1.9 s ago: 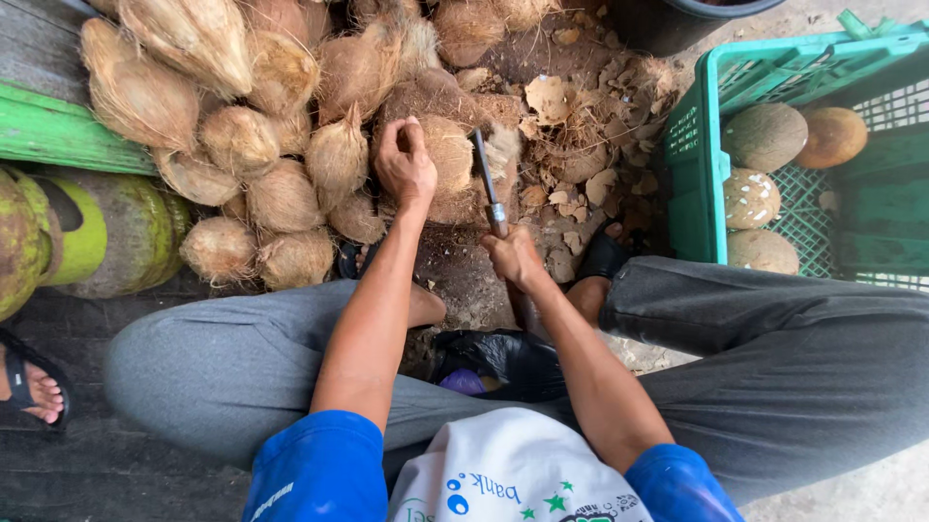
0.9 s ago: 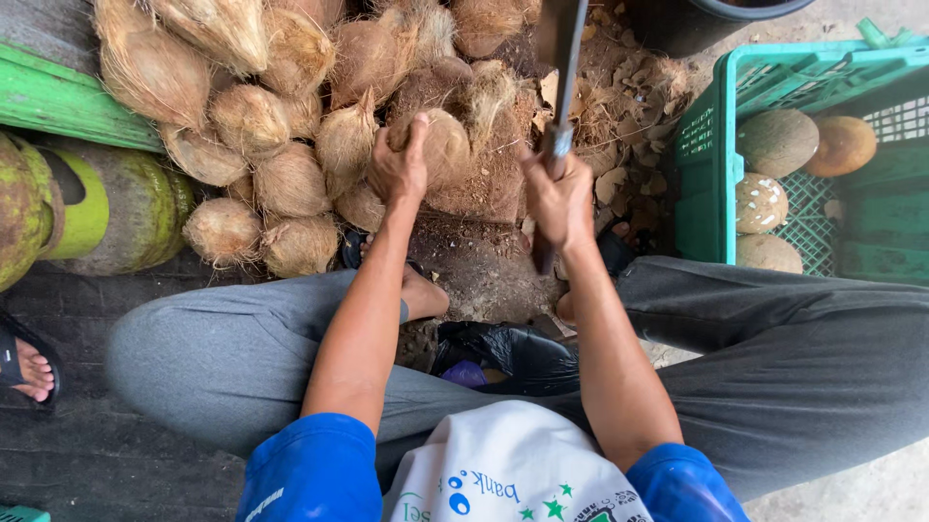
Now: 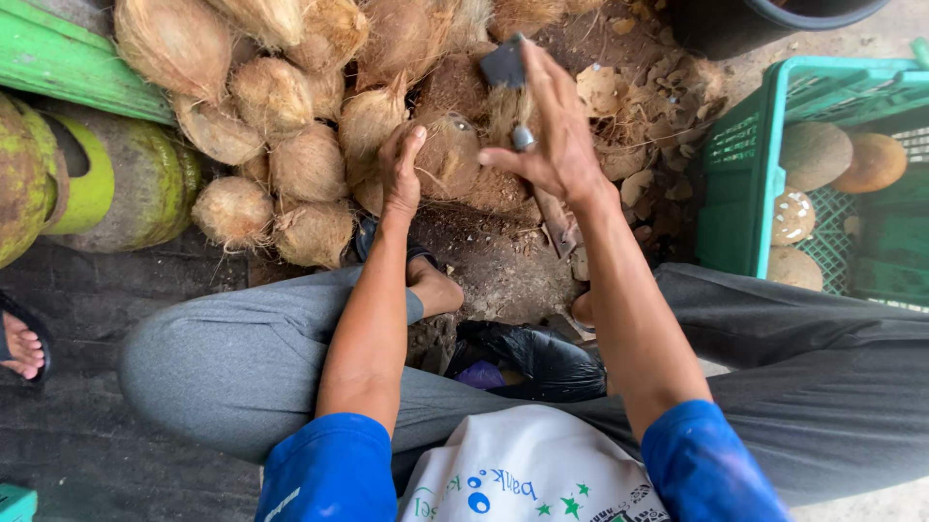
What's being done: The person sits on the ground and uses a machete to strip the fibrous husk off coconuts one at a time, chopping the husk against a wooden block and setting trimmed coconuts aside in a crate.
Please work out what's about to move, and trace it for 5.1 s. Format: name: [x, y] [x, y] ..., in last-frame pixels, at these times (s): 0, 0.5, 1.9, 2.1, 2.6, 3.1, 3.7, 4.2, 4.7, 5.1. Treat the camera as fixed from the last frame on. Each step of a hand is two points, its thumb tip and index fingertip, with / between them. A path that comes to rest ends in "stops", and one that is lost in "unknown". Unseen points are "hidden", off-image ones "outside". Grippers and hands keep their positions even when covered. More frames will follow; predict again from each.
machete with wooden handle: [524, 141] [524, 141] [524, 141] [522, 138] [582, 131] [550, 184] [568, 168] [530, 193] [618, 146] [541, 185]
round brown coconut: [440, 157] [449, 142] [451, 123] [452, 121] [464, 134] [458, 139] stops
pale tuft of husk fibre: [507, 113] [488, 129] hidden hidden hidden hidden hidden hidden hidden hidden
left hand: [415, 130]/[420, 128] [450, 134]/[434, 92] [452, 89]/[425, 103] [441, 95]/[386, 92] [464, 90]/[431, 109] [447, 82]/[443, 122] [452, 89]/[429, 121] [432, 85]/[419, 114] [438, 87]/[432, 116] [438, 80]/[438, 115]
right hand: [485, 157]/[538, 57] [465, 141]/[486, 130] outside/[704, 14] [517, 192]/[548, 156] [558, 179]/[577, 142] [528, 204]/[527, 213] [534, 197]/[547, 219] [511, 213]/[520, 229] [571, 164]/[569, 182] [516, 199]/[525, 214]

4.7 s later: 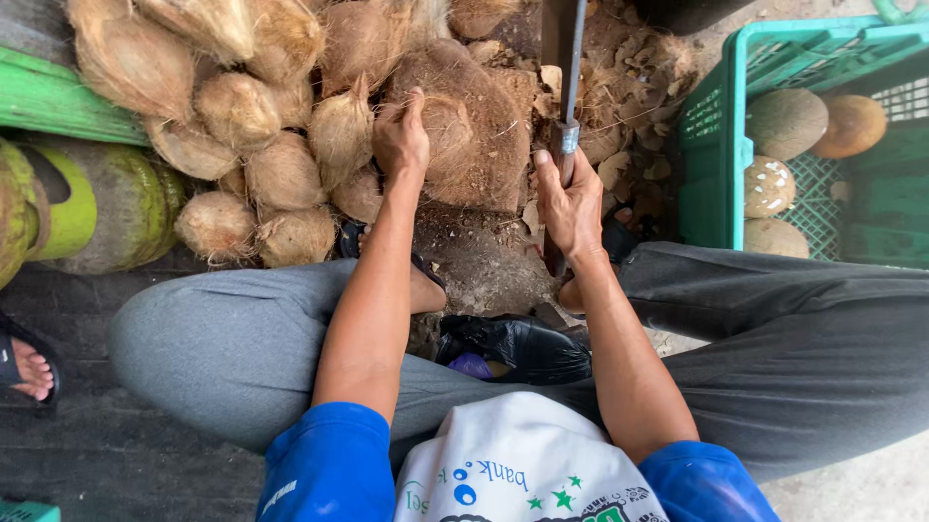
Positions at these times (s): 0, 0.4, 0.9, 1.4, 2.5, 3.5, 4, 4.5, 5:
machete with wooden handle: [568, 130] [506, 177] [499, 180] [525, 150] [522, 157] [524, 156] [497, 189] [617, 140] [540, 149]
round brown coconut: [433, 135] [432, 136] [429, 134] [442, 134] [449, 134] [436, 137] [431, 133] [441, 135] [452, 130]
left hand: [411, 88]/[410, 117] [410, 81]/[415, 115] [412, 82]/[424, 126] [413, 81]/[428, 114] [427, 87]/[435, 117] [410, 87]/[421, 109] [435, 97]/[386, 105] [453, 118]/[438, 99] [426, 87]/[440, 110]
right hand: [541, 152]/[543, 171] [491, 192]/[502, 206] [481, 198]/[493, 213] [499, 181]/[508, 197] [497, 182]/[505, 190] [501, 179]/[520, 201] [477, 205]/[491, 222] [588, 149]/[587, 174] [512, 171]/[523, 209]

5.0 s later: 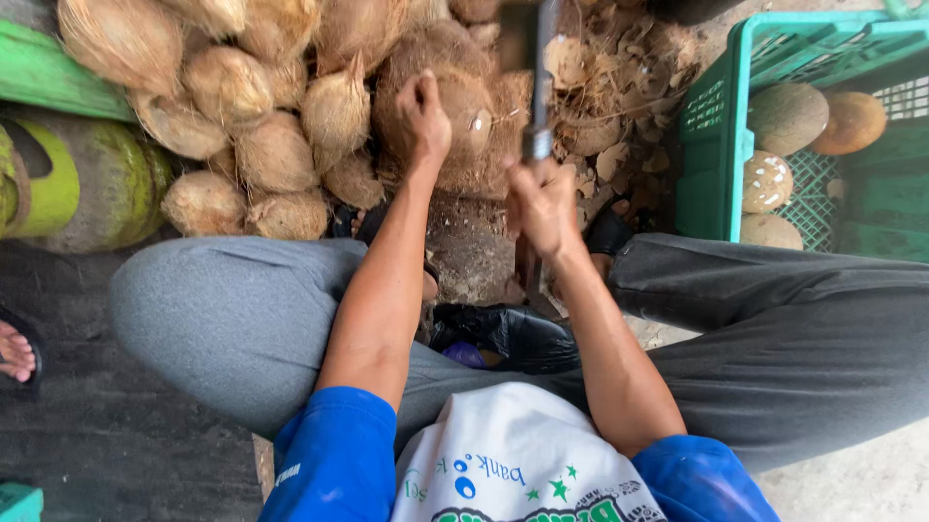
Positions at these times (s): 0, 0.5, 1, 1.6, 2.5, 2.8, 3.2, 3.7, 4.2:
machete with wooden handle: [539, 138] [575, 130] [561, 137] [542, 149] [582, 127] [533, 143] [531, 138] [512, 165] [519, 171]
left hand: [424, 70]/[438, 95] [432, 73]/[443, 92] [433, 72]/[442, 91] [440, 84]/[447, 98] [433, 76]/[443, 105] [431, 81]/[440, 108] [433, 78]/[441, 108] [428, 83]/[436, 109] [443, 76]/[436, 89]
right hand: [510, 158]/[520, 198] [536, 156]/[534, 196] [522, 154]/[530, 193] [514, 161]/[525, 182] [538, 154]/[539, 192] [505, 167]/[516, 191] [507, 162]/[518, 182] [495, 183]/[497, 197] [499, 197]/[514, 215]

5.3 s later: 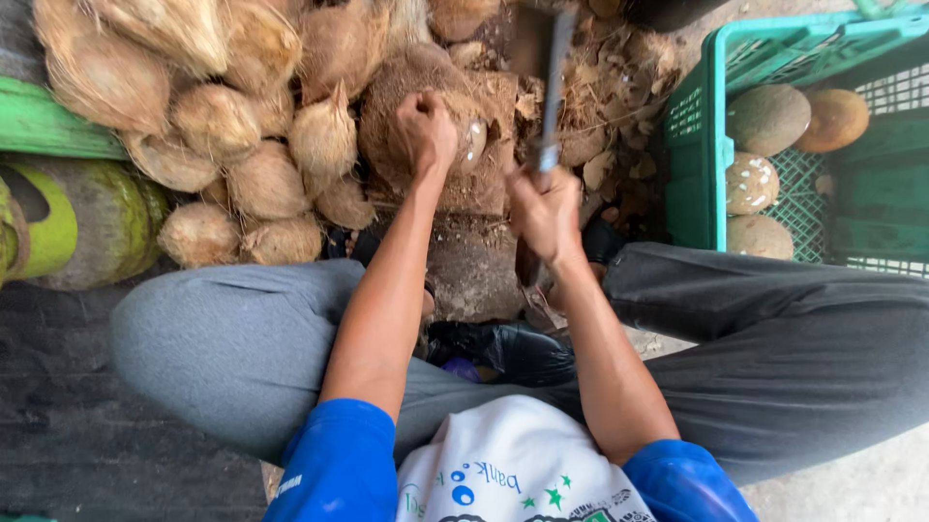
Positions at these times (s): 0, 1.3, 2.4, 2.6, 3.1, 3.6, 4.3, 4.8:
machete with wooden handle: [546, 152] [516, 160] [519, 148] [500, 170] [558, 132] [544, 139] [492, 179] [498, 171]
round brown coconut: [447, 133] [436, 132] [437, 132] [436, 134] [435, 134] [427, 134] stops
left hand: [427, 92]/[438, 112] [425, 91]/[421, 99] [418, 95]/[418, 105] [423, 95]/[415, 101] [420, 89]/[420, 96] [411, 88]/[413, 96] [424, 91]/[416, 103] [424, 101]/[418, 103]
right hand: [511, 174]/[518, 202] [495, 178]/[508, 196] [493, 176]/[501, 200] [482, 196]/[487, 214] [532, 150]/[537, 166] [507, 166]/[517, 192] [472, 189]/[483, 213] [483, 188]/[493, 203]

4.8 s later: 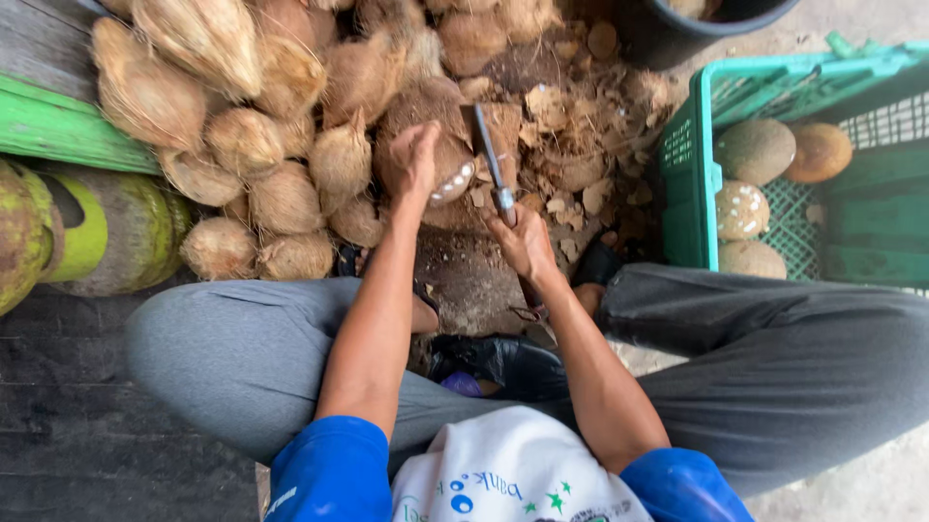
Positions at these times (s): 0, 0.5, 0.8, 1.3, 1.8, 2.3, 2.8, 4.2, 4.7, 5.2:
machete with wooden handle: [502, 196] [504, 195] [495, 206] [514, 191] [498, 203] [500, 213] [497, 208] [511, 214] [549, 175] [538, 170]
left hand: [434, 130]/[429, 133] [422, 119]/[424, 134] [425, 127]/[428, 142] [425, 126]/[426, 139] [424, 136]/[427, 150] [423, 138]/[425, 148] [419, 137]/[423, 150] [411, 124]/[414, 134] [437, 125]/[420, 129] [420, 115]/[419, 128]
right hand: [488, 211]/[497, 226] [481, 211]/[493, 234] [486, 212]/[492, 230] [494, 207]/[501, 226] [479, 215]/[487, 233] [487, 223]/[488, 233] [486, 222]/[489, 236] [503, 231]/[516, 237] [524, 191]/[532, 212] [499, 192]/[506, 222]

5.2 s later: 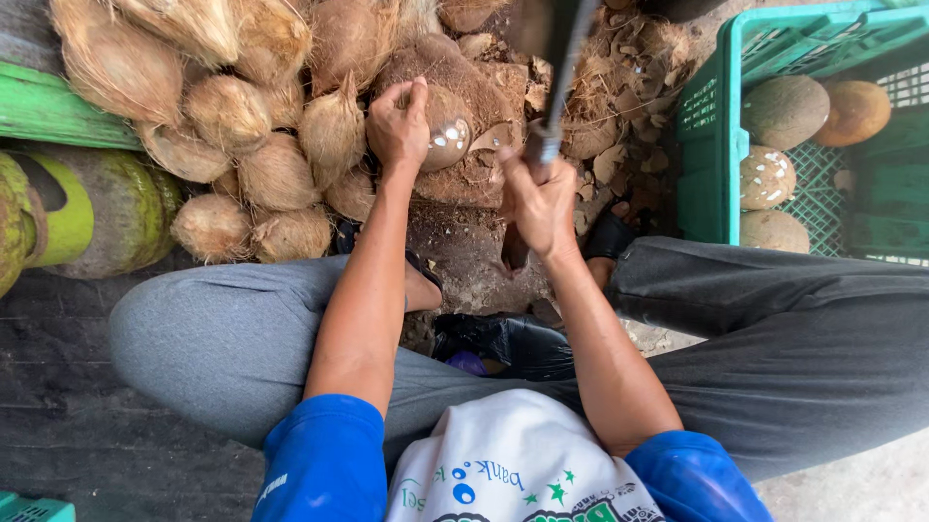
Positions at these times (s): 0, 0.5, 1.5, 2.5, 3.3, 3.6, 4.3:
machete with wooden handle: [546, 138] [519, 146] [510, 159] [507, 169] [505, 172] [519, 160] [544, 140]
left hand: [417, 77]/[417, 91] [418, 78]/[419, 97] [418, 92]/[415, 96] [427, 98]/[428, 105] [422, 96]/[425, 101] [428, 101]/[429, 103] [449, 105]/[405, 105]
right hand: [504, 162]/[512, 194] [488, 176]/[492, 193] [488, 182]/[500, 201] [487, 188]/[494, 202] [492, 187]/[493, 193] [491, 180]/[505, 201] [519, 167]/[530, 176]

